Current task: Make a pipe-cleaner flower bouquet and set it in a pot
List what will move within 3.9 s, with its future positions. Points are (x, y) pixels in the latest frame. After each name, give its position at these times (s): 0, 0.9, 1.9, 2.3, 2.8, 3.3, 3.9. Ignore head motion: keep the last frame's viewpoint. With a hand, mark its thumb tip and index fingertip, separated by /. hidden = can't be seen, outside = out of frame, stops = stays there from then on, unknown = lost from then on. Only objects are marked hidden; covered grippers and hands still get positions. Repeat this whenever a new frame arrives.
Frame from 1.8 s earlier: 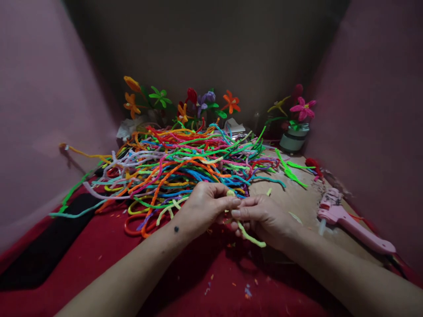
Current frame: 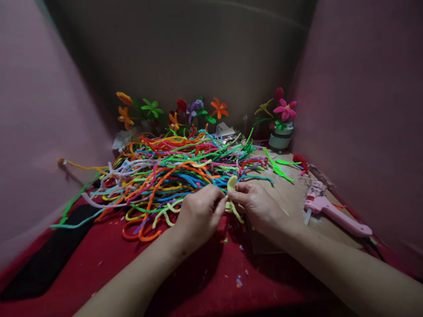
pale yellow-green pipe cleaner petal: (231, 195) (231, 192) (228, 198) (231, 192) (225, 198) (231, 190) (223, 208)
left hand: (226, 200)/(224, 209) (236, 203)/(230, 210) (227, 195)/(224, 200) (227, 203)/(229, 210) (228, 201)/(228, 203) (226, 199)/(223, 206) (224, 201)/(229, 219)
right hand: (225, 191)/(230, 199) (228, 191)/(229, 194) (230, 195)/(234, 201) (228, 194)/(232, 199) (228, 194)/(226, 198) (228, 192)/(226, 197) (228, 202)/(228, 206)

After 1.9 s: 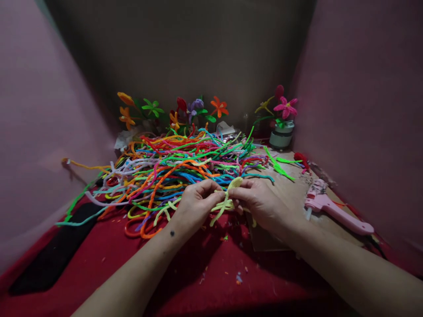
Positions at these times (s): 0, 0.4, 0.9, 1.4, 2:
pale yellow-green pipe cleaner petal: (227, 195) (231, 190) (225, 196) (231, 188) (222, 205)
left hand: (227, 193)/(224, 198) (227, 201)/(229, 207) (227, 198)/(228, 201) (226, 197)/(224, 203) (224, 198)/(229, 216)
right hand: (230, 193)/(234, 199) (228, 191)/(232, 197) (228, 192)/(226, 195) (227, 190)/(226, 195) (227, 199)/(227, 203)

